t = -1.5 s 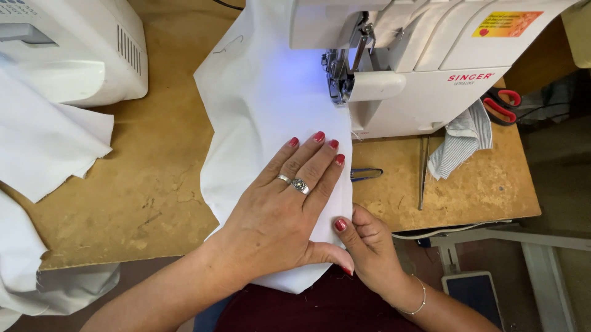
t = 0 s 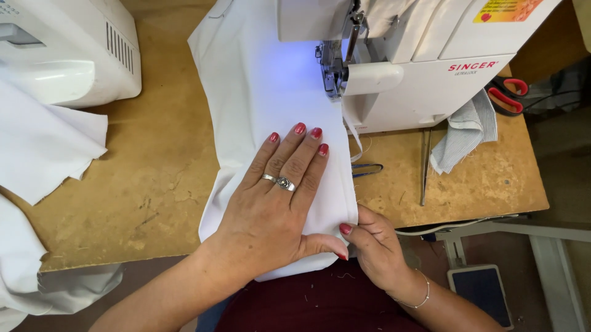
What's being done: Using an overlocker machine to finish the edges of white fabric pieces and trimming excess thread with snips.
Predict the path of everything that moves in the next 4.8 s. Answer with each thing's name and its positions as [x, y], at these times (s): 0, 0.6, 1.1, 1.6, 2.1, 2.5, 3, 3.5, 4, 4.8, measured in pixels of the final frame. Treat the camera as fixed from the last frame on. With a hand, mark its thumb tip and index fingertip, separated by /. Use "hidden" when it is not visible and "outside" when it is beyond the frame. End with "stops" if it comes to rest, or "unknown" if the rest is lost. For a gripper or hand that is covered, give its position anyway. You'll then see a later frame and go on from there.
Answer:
white fabric piece: [272, 124] [274, 128] [277, 131] [278, 136] [273, 135] [272, 137] [268, 140] [265, 139] [264, 135] [261, 124]
left hand: [357, 255]/[323, 148] [352, 241]/[322, 124] [345, 222]/[319, 108] [340, 204]/[317, 95] [353, 260]/[323, 143] [342, 245]/[320, 127] [333, 218]/[316, 106] [327, 193]/[314, 89] [321, 162]/[312, 73] [311, 247]/[334, 163]
right hand: [343, 226]/[336, 229] [346, 227]/[333, 228] [347, 227]/[335, 228] [343, 227]/[329, 219] [346, 222]/[331, 218] [346, 223]/[331, 231] [341, 222]/[321, 216] [338, 216]/[318, 204] [334, 214]/[314, 206] [336, 200]/[319, 196]

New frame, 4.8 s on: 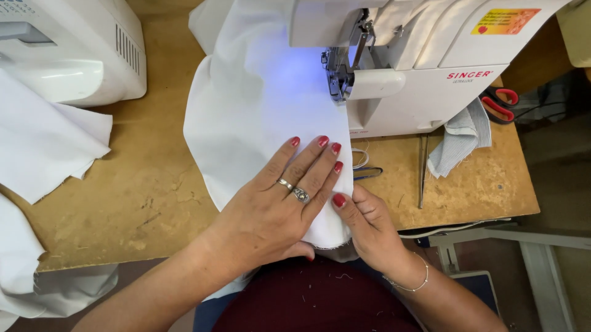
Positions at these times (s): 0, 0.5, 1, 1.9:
white fabric piece: [268, 124] [269, 119] [269, 111] [269, 99]
left hand: [315, 245]/[340, 162] [321, 204]/[342, 167] [321, 192]/[337, 159] [325, 188]/[331, 163]
right hand: [339, 199]/[322, 196] [336, 195]/[322, 191] [338, 188]/[321, 189] [341, 177]/[326, 197]

